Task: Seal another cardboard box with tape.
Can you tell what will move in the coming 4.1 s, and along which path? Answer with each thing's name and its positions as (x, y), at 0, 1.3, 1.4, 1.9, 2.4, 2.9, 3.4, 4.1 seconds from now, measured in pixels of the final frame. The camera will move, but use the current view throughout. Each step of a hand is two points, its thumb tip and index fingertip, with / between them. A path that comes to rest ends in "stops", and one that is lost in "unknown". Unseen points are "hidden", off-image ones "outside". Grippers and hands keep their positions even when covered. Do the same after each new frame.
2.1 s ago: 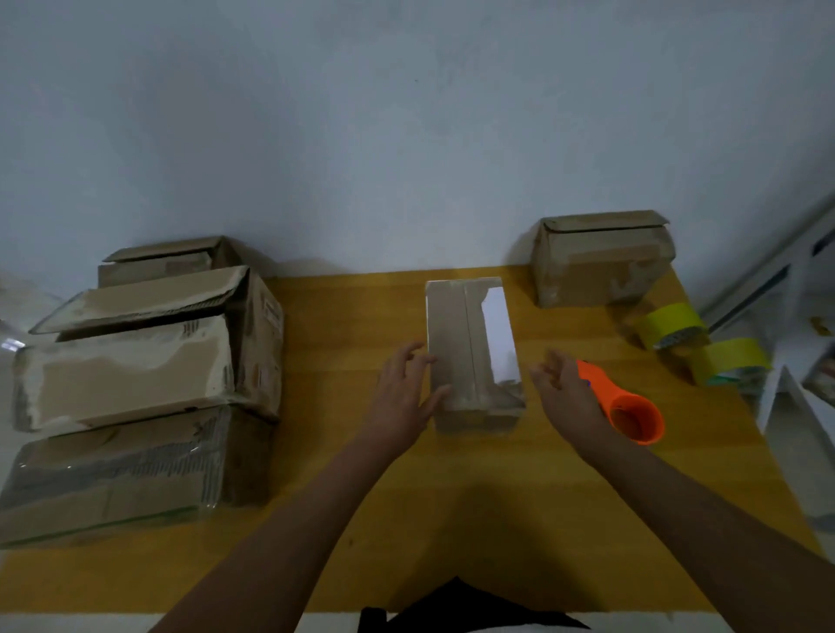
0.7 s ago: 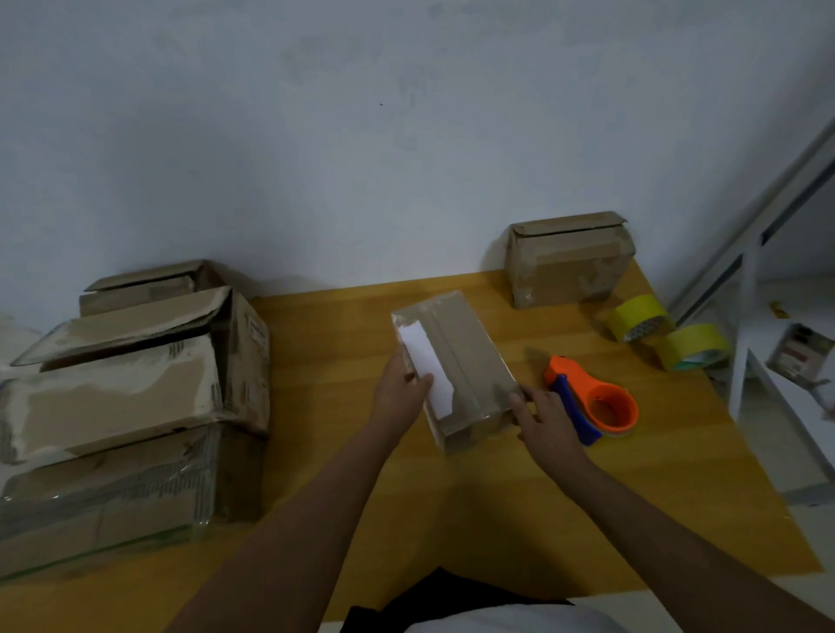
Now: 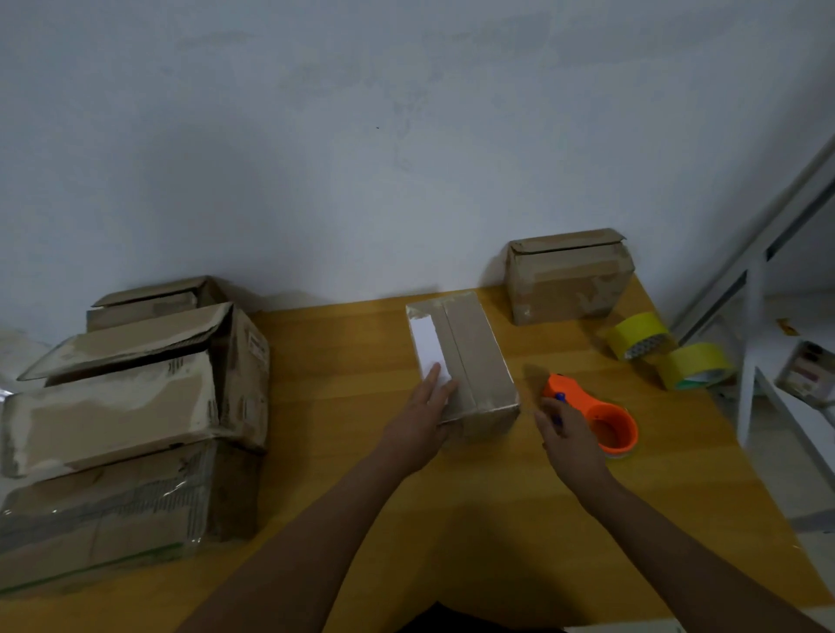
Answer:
orange and blue tape dispenser: (594, 416) (596, 426) (592, 421) (554, 392) (548, 390) (569, 386) (608, 388) (607, 379)
left hand: (452, 425)/(454, 376) (460, 438)/(461, 387) (463, 437)/(462, 388) (466, 342)/(489, 372) (475, 390)/(487, 394) (482, 374)/(492, 384) (428, 369)/(435, 376) (427, 388)/(433, 393)
right hand: (537, 414)/(543, 399) (617, 406)/(606, 411) (628, 398)/(608, 411) (570, 364)/(571, 378) (556, 354)/(551, 363) (565, 358)/(559, 358) (602, 365)/(588, 365) (609, 348)/(603, 352)

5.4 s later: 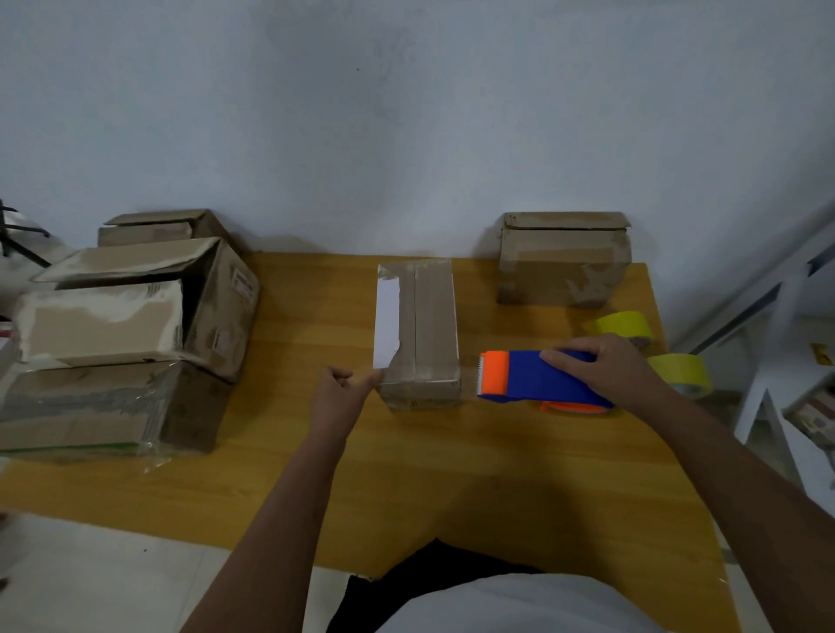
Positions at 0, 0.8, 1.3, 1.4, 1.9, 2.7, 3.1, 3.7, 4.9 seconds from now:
orange and blue tape dispenser: (545, 378) (540, 380) (542, 380) (543, 381) (544, 384) (574, 394) (528, 378) (562, 401) (571, 413)
left hand: (381, 369)/(353, 375) (378, 372)/(345, 381) (434, 410)/(443, 371) (434, 415)/(441, 372) (473, 354)/(481, 326) (469, 358)/(480, 331) (469, 357)/(474, 327) (465, 349)/(474, 322) (455, 342)/(469, 332)
right hand: (545, 350)/(544, 351) (539, 353)/(540, 352) (540, 354)/(541, 354) (544, 356)/(544, 356) (545, 361)/(541, 359) (584, 372)/(578, 364) (533, 353)/(537, 348) (543, 406)/(564, 381) (502, 380)/(510, 400)

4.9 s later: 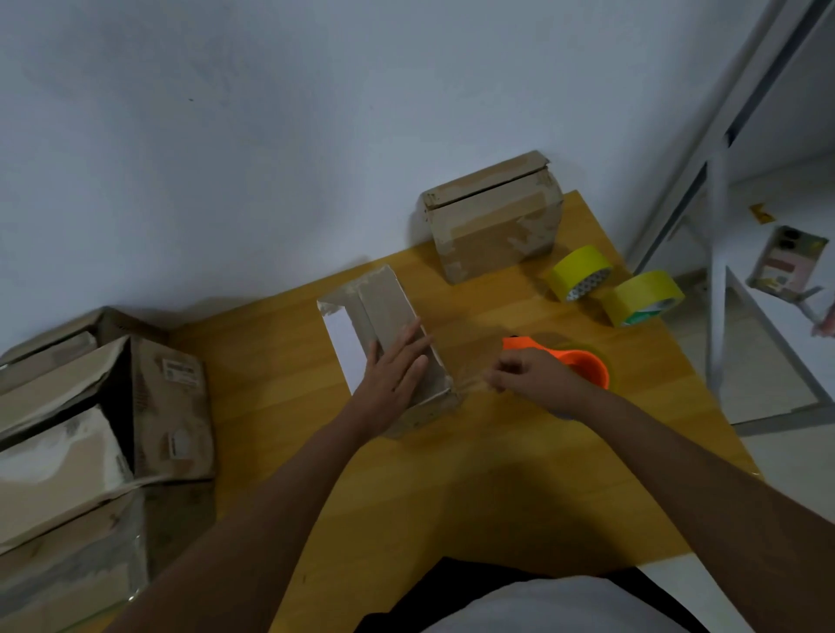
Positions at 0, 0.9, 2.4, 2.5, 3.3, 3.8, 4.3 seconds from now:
left hand: (420, 356)/(431, 336) (450, 397)/(431, 351) (446, 406)/(428, 350) (445, 406)/(427, 349) (335, 428)/(352, 426) (342, 440)/(331, 431) (360, 410)/(359, 406)
right hand: (483, 374)/(498, 390) (482, 366)/(495, 384) (452, 397)/(460, 385) (444, 399)/(447, 377) (383, 419)/(395, 397) (378, 429)/(395, 401) (372, 421)/(384, 384)

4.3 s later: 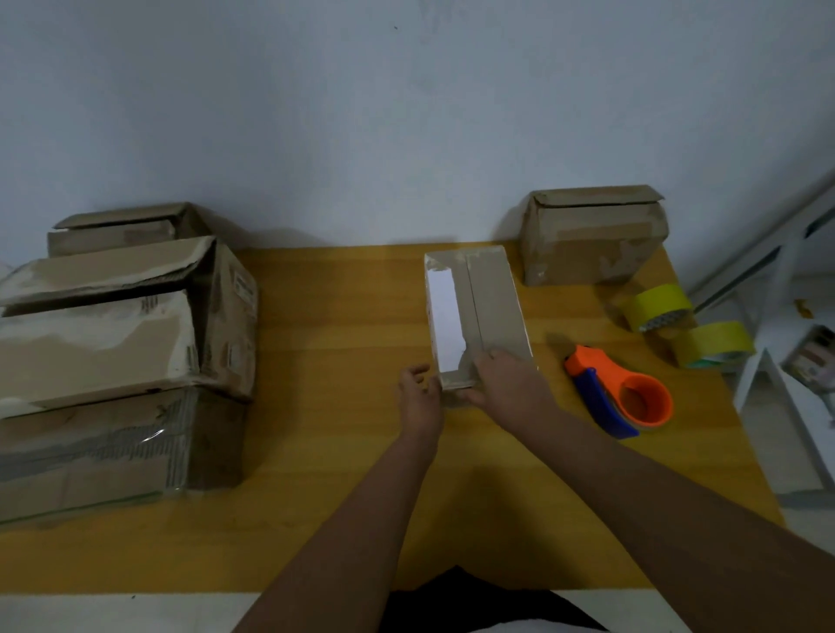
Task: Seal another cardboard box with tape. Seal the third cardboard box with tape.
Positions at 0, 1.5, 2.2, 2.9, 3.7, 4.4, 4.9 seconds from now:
cardboard box with white label: (478, 324) (436, 304) (444, 280) (444, 280) (444, 280) (443, 288) (551, 245)
plain brown cardboard box: (594, 235) (594, 235) (589, 232) (636, 215) (475, 419) (426, 424) (426, 424)
left hand: (431, 373)/(427, 369) (437, 365)/(468, 305) (560, 247)/(548, 214) (591, 188)/(571, 167) (413, 440)/(399, 412) (423, 338)/(401, 285) (519, 265)/(521, 242)
right hand: (455, 383)/(471, 352) (549, 320)/(550, 303) (642, 222)/(648, 220) (752, 180)/(747, 183) (554, 425)/(565, 411) (536, 363)/(533, 355) (615, 364)/(608, 357)

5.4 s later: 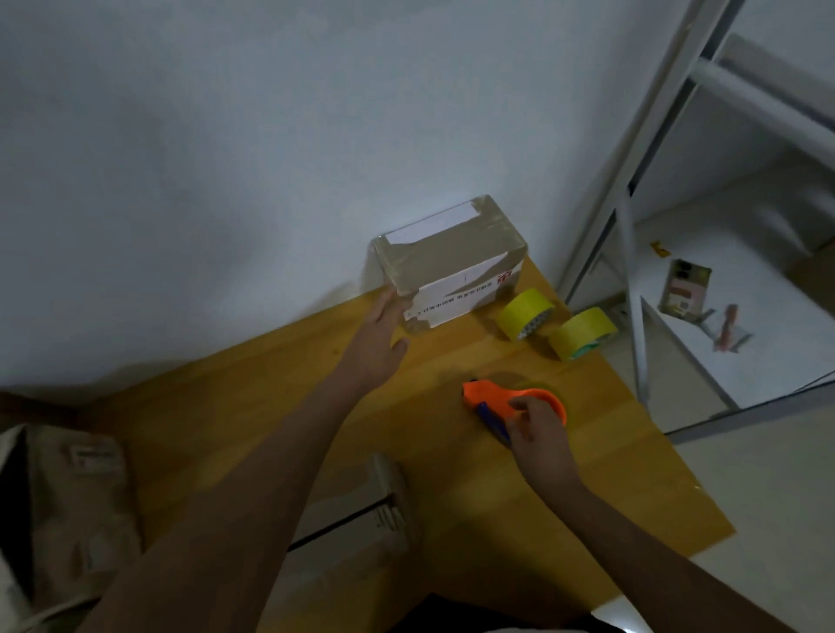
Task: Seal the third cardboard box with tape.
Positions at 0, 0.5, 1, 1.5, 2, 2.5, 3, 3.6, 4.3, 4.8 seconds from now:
plain brown cardboard box: (346, 529) (338, 522) (325, 538) (364, 491) (399, 490) stops
orange and blue tape dispenser: (513, 410) (510, 414) (476, 470) (505, 457) (420, 464) (413, 463) (408, 454) (441, 439) (449, 431) (443, 430)
left hand: (406, 338)/(412, 299) (327, 502)/(336, 470) (307, 622)/(296, 549) (354, 550)/(344, 490) (349, 480)/(357, 463) (355, 467)/(359, 469) (342, 458)/(354, 457) (263, 477)/(272, 484) (286, 484)/(281, 494) (314, 477)/(312, 484)
right hand: (509, 419)/(510, 404) (515, 454)/(519, 421) (488, 498)/(488, 465) (540, 454)/(538, 486) (435, 443)/(441, 461) (425, 444)/(430, 437) (415, 429)/(433, 432) (432, 414)/(448, 410) (428, 405)/(458, 402) (426, 404)/(456, 403)

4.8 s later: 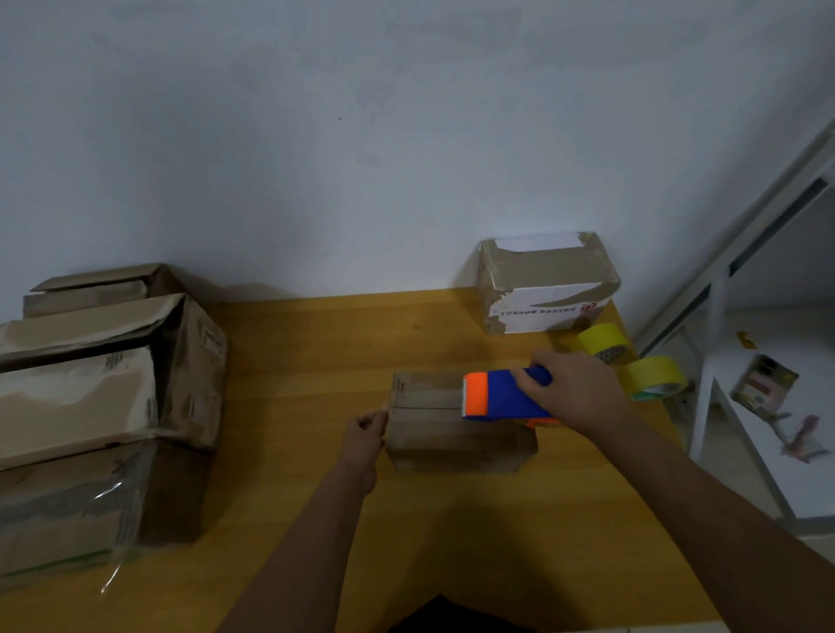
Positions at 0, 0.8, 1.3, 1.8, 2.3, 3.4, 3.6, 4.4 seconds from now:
plain brown cardboard box: (459, 423) (461, 421) (464, 418) (469, 411) (477, 404) (421, 392) (422, 391) (415, 390)
orange and blue tape dispenser: (514, 397) (513, 394) (513, 394) (560, 401) (576, 408) (557, 431) (566, 438) (515, 425)
left hand: (386, 406)/(377, 416) (417, 391)/(394, 380) (479, 452)/(466, 370) (479, 448)/(464, 368) (502, 440)/(470, 371) (480, 451)/(464, 369) stops
right hand: (512, 364)/(535, 376) (510, 361)/(534, 371) (505, 362)/(532, 374) (563, 372)/(584, 386) (583, 384)/(595, 398) (573, 412)/(586, 426) (579, 420)/(593, 432) (524, 401)/(542, 415)

